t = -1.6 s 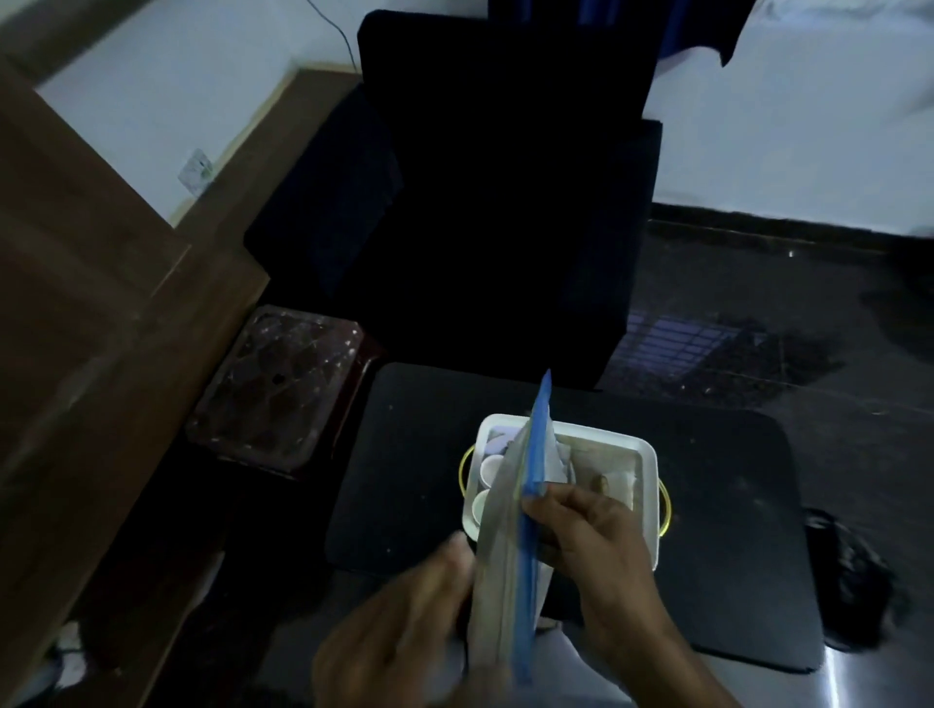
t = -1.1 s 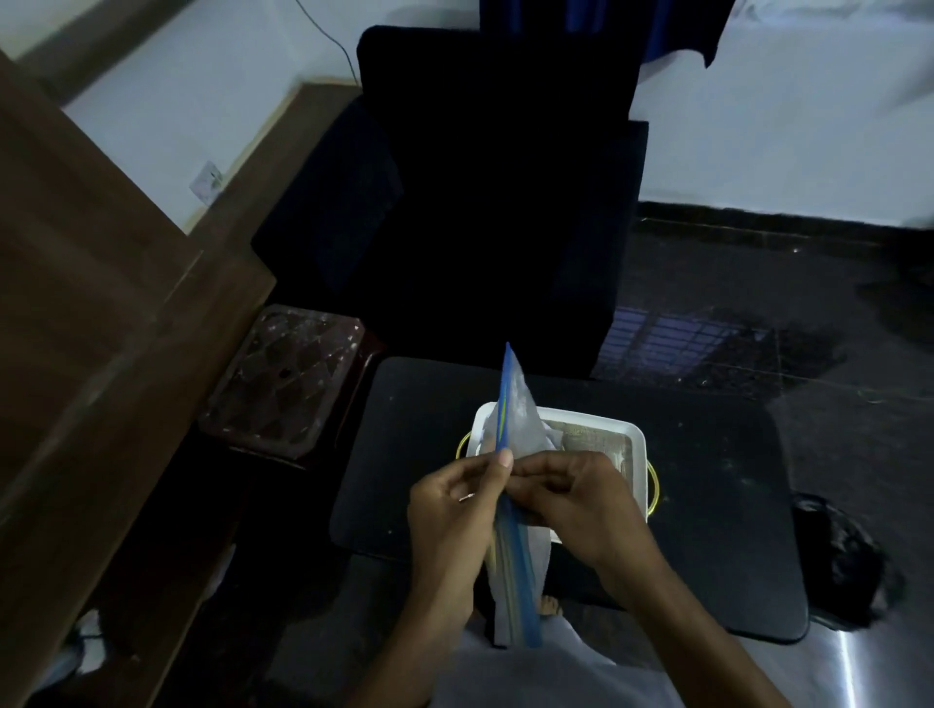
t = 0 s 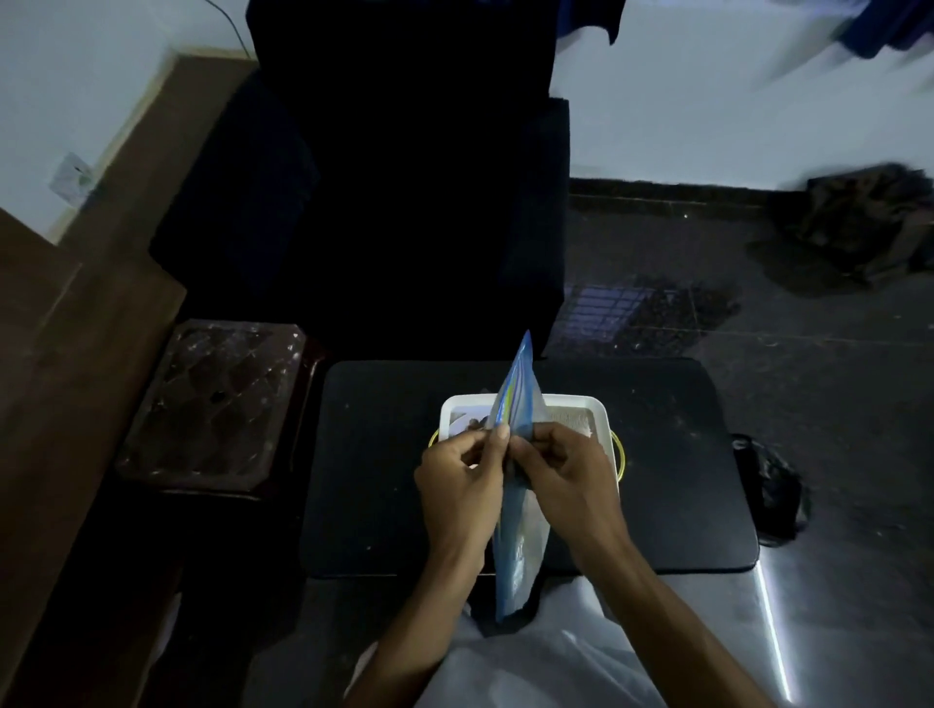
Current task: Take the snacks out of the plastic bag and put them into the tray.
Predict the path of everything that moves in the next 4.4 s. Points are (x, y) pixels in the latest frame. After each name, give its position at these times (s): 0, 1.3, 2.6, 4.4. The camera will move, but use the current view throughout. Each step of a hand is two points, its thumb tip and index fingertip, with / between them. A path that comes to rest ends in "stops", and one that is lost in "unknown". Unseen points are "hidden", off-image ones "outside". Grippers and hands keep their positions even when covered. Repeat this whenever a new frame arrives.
clear zip bag with blue seal: (518, 482) (675, 419) (576, 449) (609, 470)
dark red mixture snack packet: hidden (677, 409) (575, 463) (694, 439)
yellow Zoff soya chunks packet: hidden (675, 427) (561, 469) (622, 447)
left hand: (502, 423)/(514, 443) (609, 396)/(622, 395) (516, 395)/(544, 391) (564, 443)/(554, 433)
right hand: (516, 439)/(509, 440) (726, 372)/(725, 387) (567, 418)/(563, 427) (715, 471)/(710, 476)

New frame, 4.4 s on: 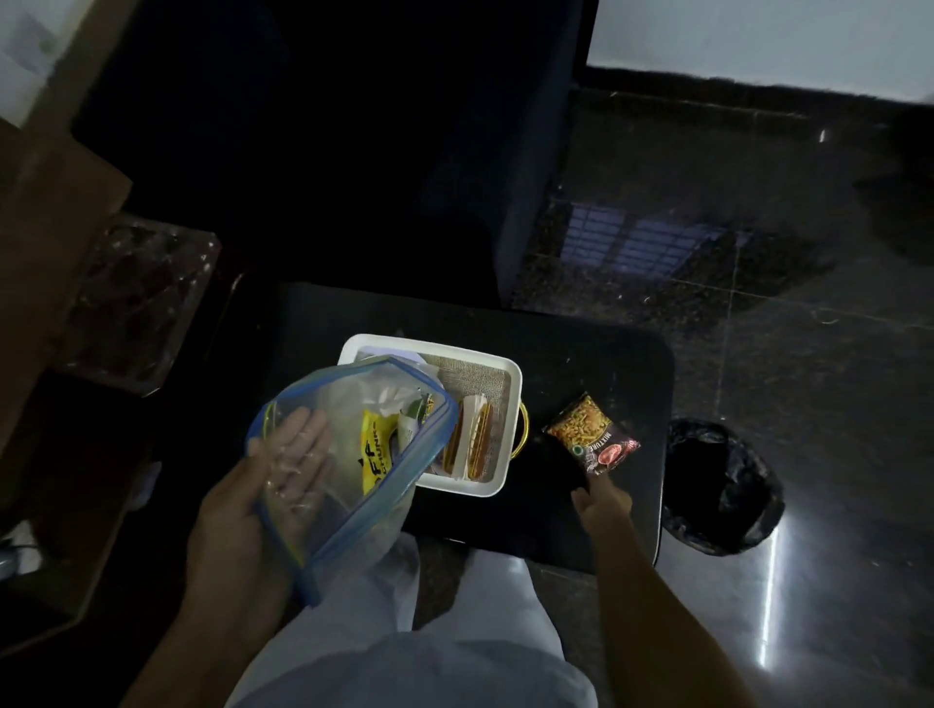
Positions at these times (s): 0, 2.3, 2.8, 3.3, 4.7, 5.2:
clear zip bag with blue seal: (350, 474) hidden hidden (286, 475) (129, 467) (116, 469)
yellow Zoff soya chunks packet: (378, 450) (652, 376) (626, 393) (605, 407) stops
green snack packet: (420, 413) hidden hidden (325, 440) (124, 445) (408, 440)
right hand: (600, 478)/(601, 480) (679, 389)/(663, 389) unknown

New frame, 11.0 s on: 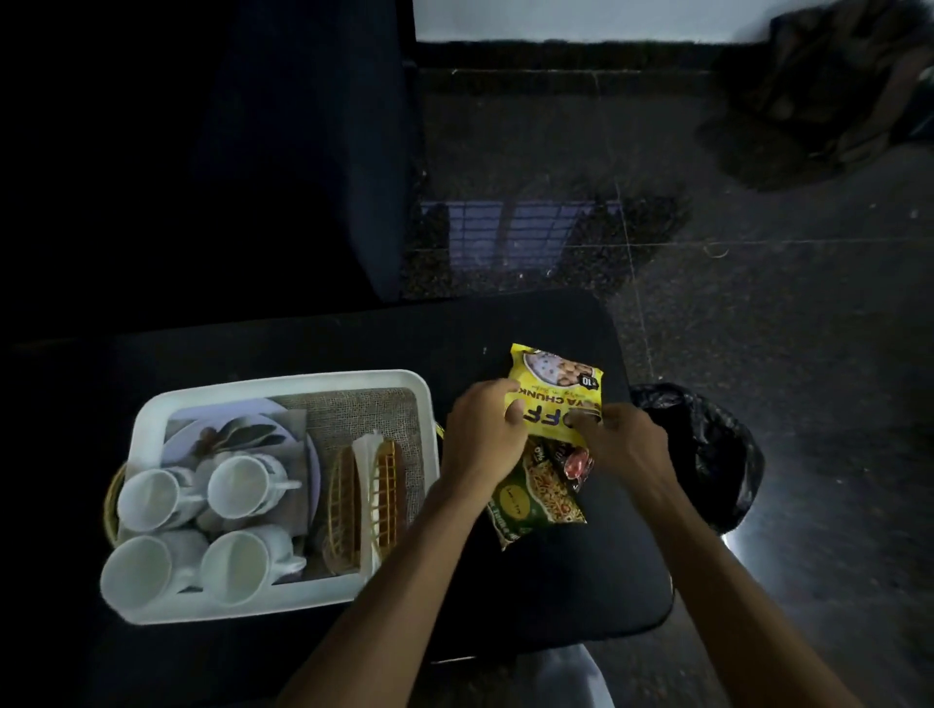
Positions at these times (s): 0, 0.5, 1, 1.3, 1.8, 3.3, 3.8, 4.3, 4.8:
yellow Zoff soya chunks packet: (555, 394) (532, 333) (422, 314) (223, 325) (170, 383) (166, 397) stops
green snack packet: (531, 498) (531, 498) (531, 498) (531, 498) (531, 498) (531, 498) (531, 498) (529, 500) (524, 473)
left hand: (519, 396)/(517, 377) (492, 354)/(470, 301) (399, 332)/(382, 310) (184, 360)/(178, 342) (126, 406)/(124, 399) (344, 446)/(328, 371) (518, 484)/(513, 418) (523, 496)/(525, 455) (517, 481)/(507, 430)
right hand: (574, 409)/(582, 427) (549, 318)/(536, 291) (411, 293)/(432, 230) (247, 374)/(301, 309) (181, 397)/(210, 376) (362, 440)/(430, 381) (535, 498)/(570, 441) (555, 509)/(561, 485) (567, 455)/(563, 433)

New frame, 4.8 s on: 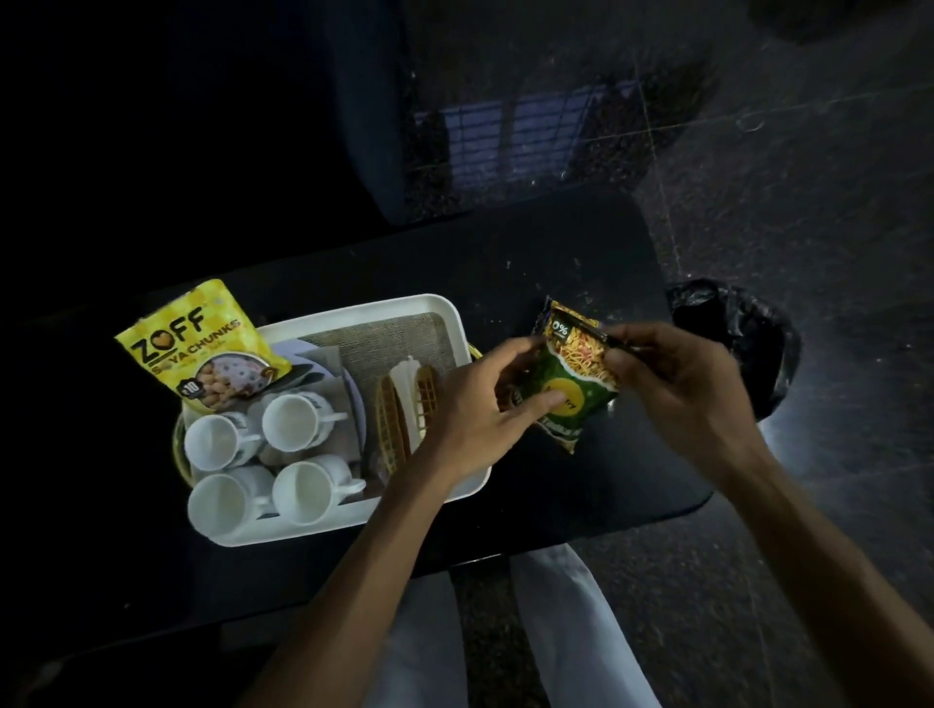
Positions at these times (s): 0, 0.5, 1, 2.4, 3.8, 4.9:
dark red mixture snack packet: (582, 345) (582, 345) (582, 345) (582, 345) (476, 274) (398, 306)
green snack packet: (566, 380) (355, 302) (299, 323) stops
left hand: (559, 388)/(543, 341) (341, 319)/(310, 302) (265, 343)/(267, 325) (541, 358)/(529, 309) (456, 287)/(443, 267) (365, 335)/(362, 317)
right hand: (608, 358)/(602, 337) (351, 334)/(378, 291) (299, 337)/(322, 313) (538, 376)/(577, 325) (479, 296)/(519, 236) (400, 314)/(411, 296)

